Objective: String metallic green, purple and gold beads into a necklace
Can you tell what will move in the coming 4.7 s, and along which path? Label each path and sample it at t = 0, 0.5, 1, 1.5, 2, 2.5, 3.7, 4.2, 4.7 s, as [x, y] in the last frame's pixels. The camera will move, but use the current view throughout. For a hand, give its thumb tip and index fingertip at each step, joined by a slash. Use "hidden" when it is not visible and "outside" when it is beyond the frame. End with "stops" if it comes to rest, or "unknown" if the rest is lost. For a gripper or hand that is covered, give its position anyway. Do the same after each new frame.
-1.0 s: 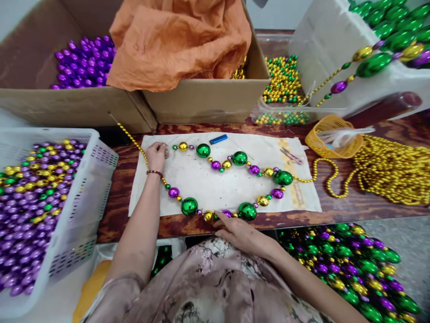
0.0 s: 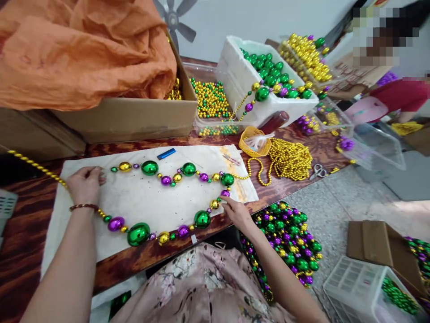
left hand: [101, 170]/[102, 169] [101, 170]/[102, 170] [101, 170]/[103, 171] [101, 170]/[103, 172] [112, 173]/[115, 179] [120, 187]/[124, 195] [30, 159]/[11, 153] [38, 162]/[33, 164] [63, 219]/[55, 224]
right hand: [223, 204]/[219, 198] [219, 189]/[215, 180] [192, 189]/[187, 181] [176, 190]/[172, 185] [134, 179]/[130, 184] [118, 182]/[118, 187] [113, 176]/[112, 179] [120, 181]/[111, 184] [190, 156]/[187, 157]

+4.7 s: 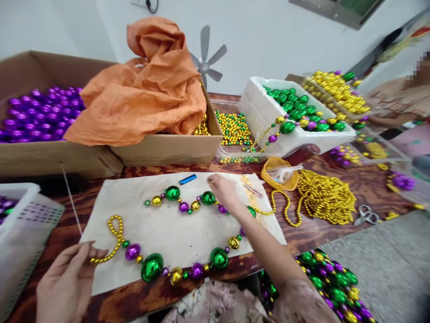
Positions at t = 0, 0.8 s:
left hand: [92, 243]/[85, 247] [106, 250]/[108, 252]
right hand: [210, 185]/[207, 186] [238, 179]/[237, 179]

